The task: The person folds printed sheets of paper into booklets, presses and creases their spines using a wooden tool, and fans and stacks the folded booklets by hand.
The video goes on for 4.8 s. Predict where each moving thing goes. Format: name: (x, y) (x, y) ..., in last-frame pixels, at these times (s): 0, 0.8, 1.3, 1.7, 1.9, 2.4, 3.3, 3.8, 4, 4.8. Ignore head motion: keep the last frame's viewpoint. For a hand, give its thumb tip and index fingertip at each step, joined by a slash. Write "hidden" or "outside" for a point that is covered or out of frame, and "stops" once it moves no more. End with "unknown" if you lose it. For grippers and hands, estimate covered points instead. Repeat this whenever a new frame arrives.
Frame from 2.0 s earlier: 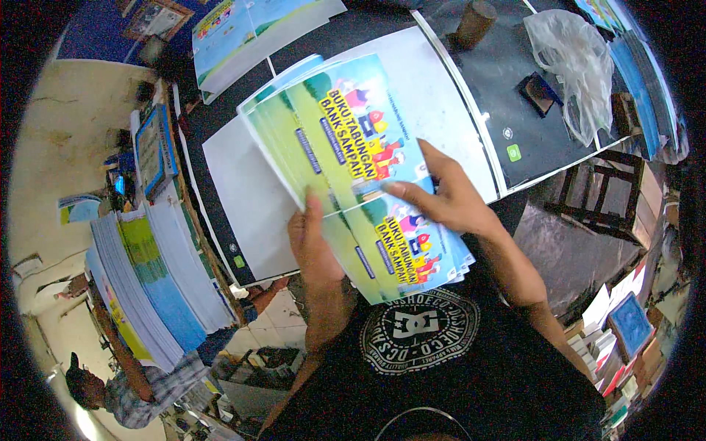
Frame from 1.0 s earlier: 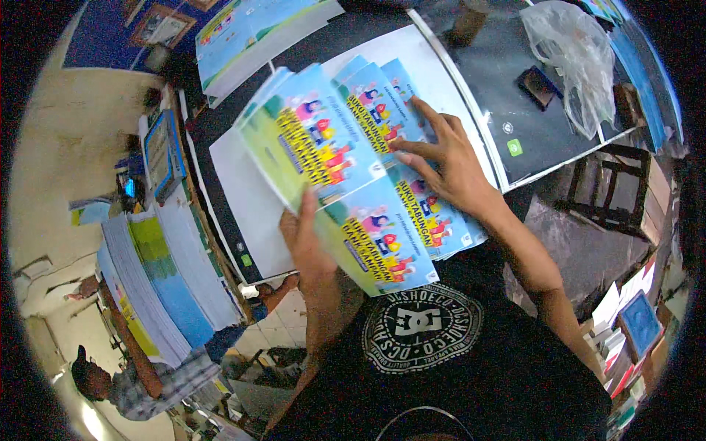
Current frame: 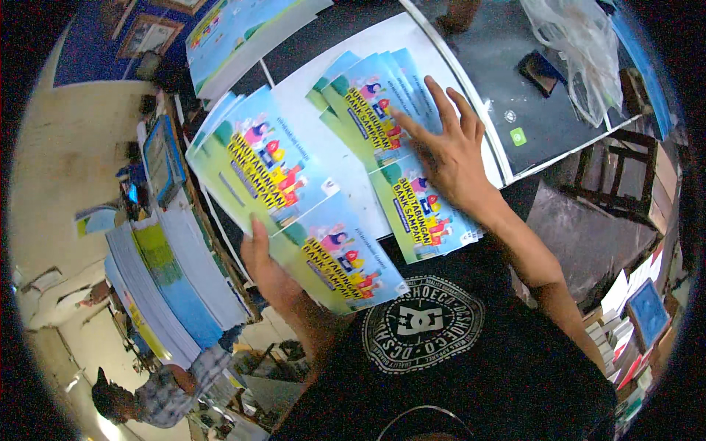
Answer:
stack of folded blue printed booklets: (392, 160) (392, 159) (380, 166) (381, 166) (378, 167) (371, 168) (389, 158) (389, 156) (388, 154) (378, 158)
left hand: (255, 219)/(266, 205) (275, 205)/(283, 191) (331, 166)/(355, 153) (332, 170)/(356, 157) (279, 198)/(300, 190) (320, 169)/(337, 156) (255, 204)/(275, 187) (236, 222)/(261, 205) (272, 199)/(287, 194) (299, 178)/(317, 166)
right hand: (413, 141)/(401, 111) (409, 151)/(393, 131) (401, 157)/(405, 133) (404, 159)/(404, 140) (406, 158)/(401, 133) (396, 160)/(397, 131) (407, 153)/(393, 128) (406, 151)/(399, 121) (400, 159)/(393, 132) (399, 165)/(403, 131)

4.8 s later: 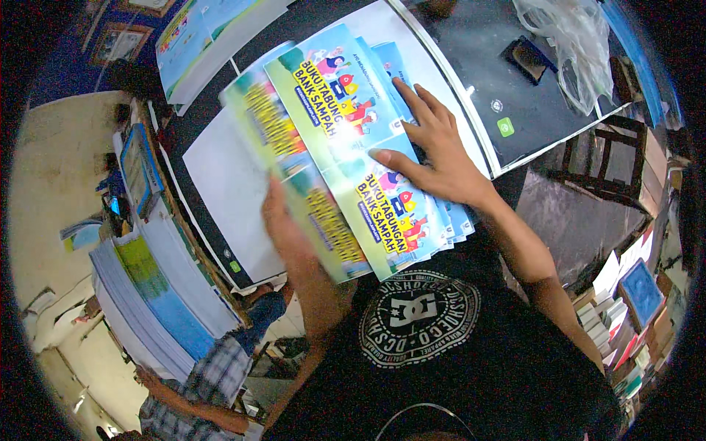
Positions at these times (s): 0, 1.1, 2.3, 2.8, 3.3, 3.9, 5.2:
stack of folded blue printed booklets: (359, 154) (372, 157) (372, 154) (367, 157) (372, 155) (360, 154) (376, 151)
left hand: (276, 180)/(294, 166) (214, 229)/(234, 199) (216, 238)/(231, 211) (312, 173)/(339, 153) (205, 246)/(219, 212) (291, 176)/(310, 160) (227, 210)/(236, 183)
right hand: (381, 161)/(384, 124) (382, 158)/(376, 104) (388, 166)/(374, 124) (391, 164)/(388, 129) (389, 161)/(373, 122) (388, 175)/(386, 126) (394, 157)/(395, 90)

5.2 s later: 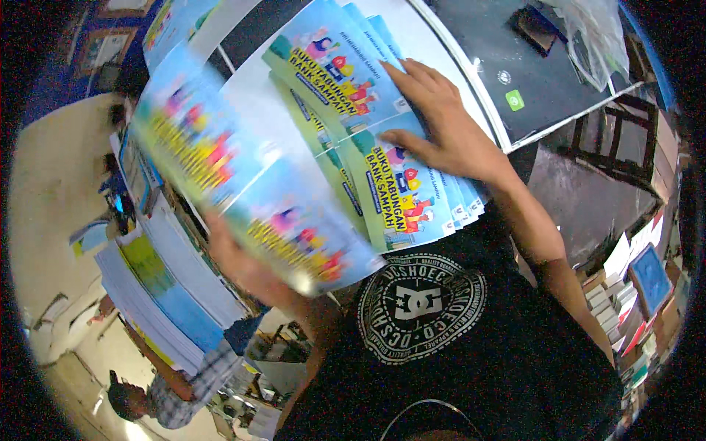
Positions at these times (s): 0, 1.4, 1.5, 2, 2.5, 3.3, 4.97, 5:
stack of folded blue printed booklets: (370, 130) (241, 144) (282, 116) (336, 88) (354, 97) (354, 116) (338, 149) (337, 148)
left hand: (218, 203)/(228, 174) (285, 204)/(212, 186) (334, 194)/(278, 160) (330, 137)/(283, 64) (336, 155)/(293, 89) (332, 140)/(299, 130) (268, 217)/(238, 178) (267, 215)/(233, 178)
right hand: (392, 135)/(387, 64) (288, 166)/(183, 111) (330, 132)/(227, 83) (349, 123)/(299, 57) (330, 180)/(272, 43) (447, 120)/(425, 67) (438, 155)/(433, 72) (441, 159)/(436, 69)

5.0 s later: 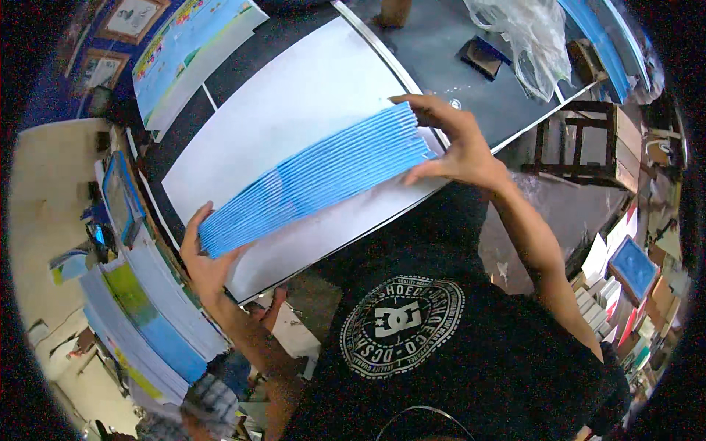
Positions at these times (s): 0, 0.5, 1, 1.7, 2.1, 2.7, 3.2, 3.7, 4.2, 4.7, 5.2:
stack of folded blue printed booklets: (311, 179) (322, 192) (327, 179) (331, 183) (327, 181) (326, 161) (319, 164) (326, 166) (324, 165) (323, 170) (322, 175)
left hand: (247, 244)/(216, 208) (261, 236)/(217, 212) (266, 235)/(227, 206) (282, 234)/(241, 205) (314, 240)/(257, 151) (298, 195)/(283, 147) (316, 193)/(289, 139) (314, 181)/(302, 173) (319, 187)/(311, 156) (312, 182)/(310, 168) (306, 189)/(301, 174)
right hand: (403, 182)/(395, 104) (410, 175)/(409, 113) (414, 161)/(422, 108) (406, 165)/(407, 126) (403, 165)/(401, 130) (438, 177)/(432, 58) (363, 168)/(347, 129) (353, 167)/(349, 149) (350, 178)/(344, 148) (350, 171)/(350, 161) (362, 179)/(363, 164)

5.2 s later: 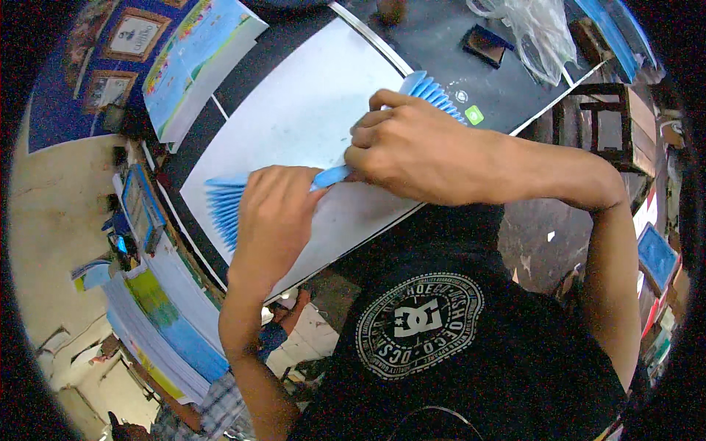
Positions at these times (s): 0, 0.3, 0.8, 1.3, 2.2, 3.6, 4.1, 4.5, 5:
stack of folded blue printed booklets: (334, 175) (335, 169) (340, 174) (341, 174) (343, 186) (319, 182) (321, 172) (319, 184) (317, 191)
left hand: (319, 189)/(312, 175) (323, 186)/(315, 172) (324, 192)/(318, 175) (322, 192)/(317, 176) (322, 197)/(315, 185) (309, 201)/(302, 179) (314, 196)/(308, 181) (303, 204)/(291, 190) (289, 215)/(285, 201)
right hand: (374, 177)/(375, 162) (369, 170)/(368, 145) (391, 169)/(394, 155) (409, 157)/(418, 138) (448, 155)/(434, 131) (343, 184)/(333, 169) (347, 178)/(330, 162) (349, 180)/(345, 163) (339, 195)/(339, 177)

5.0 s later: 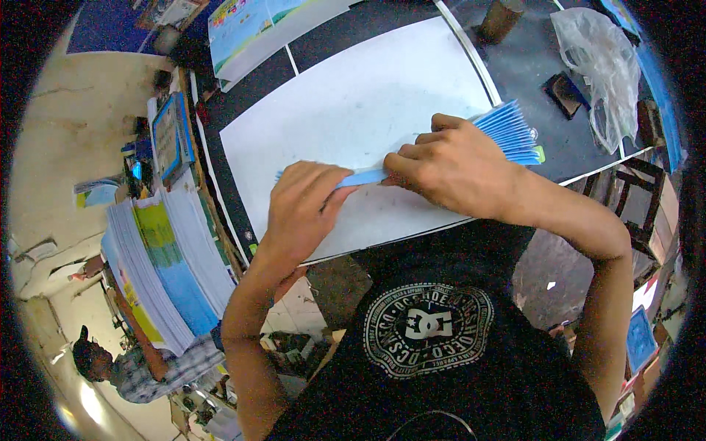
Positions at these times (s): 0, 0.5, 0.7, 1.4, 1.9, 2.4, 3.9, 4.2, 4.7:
stack of folded blue printed booklets: (381, 174) (377, 175) (378, 178) (412, 172) (414, 178) (408, 177) (414, 169) (347, 36) hidden
left hand: (343, 189)/(344, 173) (314, 199)/(314, 184) (301, 200)/(301, 186) (297, 206)/(299, 191) (289, 209)/(291, 193) (316, 208)/(281, 187) (359, 182)/(343, 172) (271, 93)/(268, 81) (375, 42)/(356, 36)
right hand: (402, 185)/(407, 168) (406, 184)/(408, 167) (409, 184)/(408, 170) (508, 173)/(519, 158) (517, 182)/(508, 154) (499, 180)/(515, 135) (436, 177)/(424, 157) (508, 89)/(524, 58) unknown

